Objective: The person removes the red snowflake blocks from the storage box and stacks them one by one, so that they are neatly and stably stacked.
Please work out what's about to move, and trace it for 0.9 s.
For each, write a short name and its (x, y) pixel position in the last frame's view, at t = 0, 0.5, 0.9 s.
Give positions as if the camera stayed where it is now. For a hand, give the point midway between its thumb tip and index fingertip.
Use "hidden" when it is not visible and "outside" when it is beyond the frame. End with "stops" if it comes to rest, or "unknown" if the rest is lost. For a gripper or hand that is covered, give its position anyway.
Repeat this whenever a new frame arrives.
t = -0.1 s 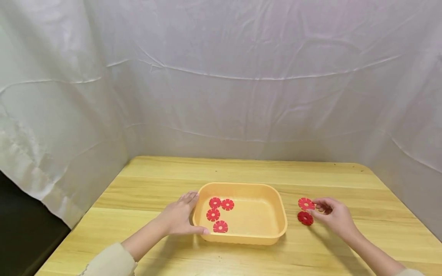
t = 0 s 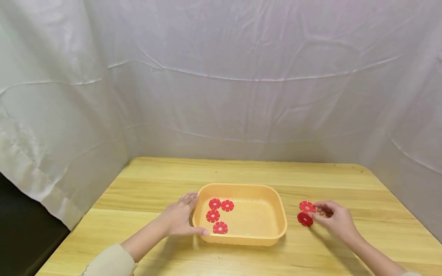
red snowflake block: (307, 207) (307, 215) (306, 218)

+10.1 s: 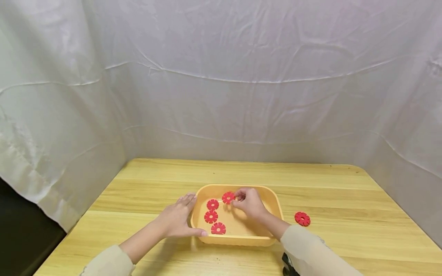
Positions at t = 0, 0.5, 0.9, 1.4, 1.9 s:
red snowflake block: (229, 198) (233, 194) (239, 190) (248, 186) (255, 186)
right hand: (234, 201) (238, 196) (244, 193) (254, 190) (261, 191)

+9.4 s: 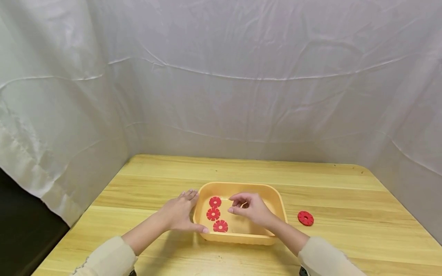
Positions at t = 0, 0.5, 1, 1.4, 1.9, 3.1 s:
right hand: (230, 206) (223, 214) (224, 224) stops

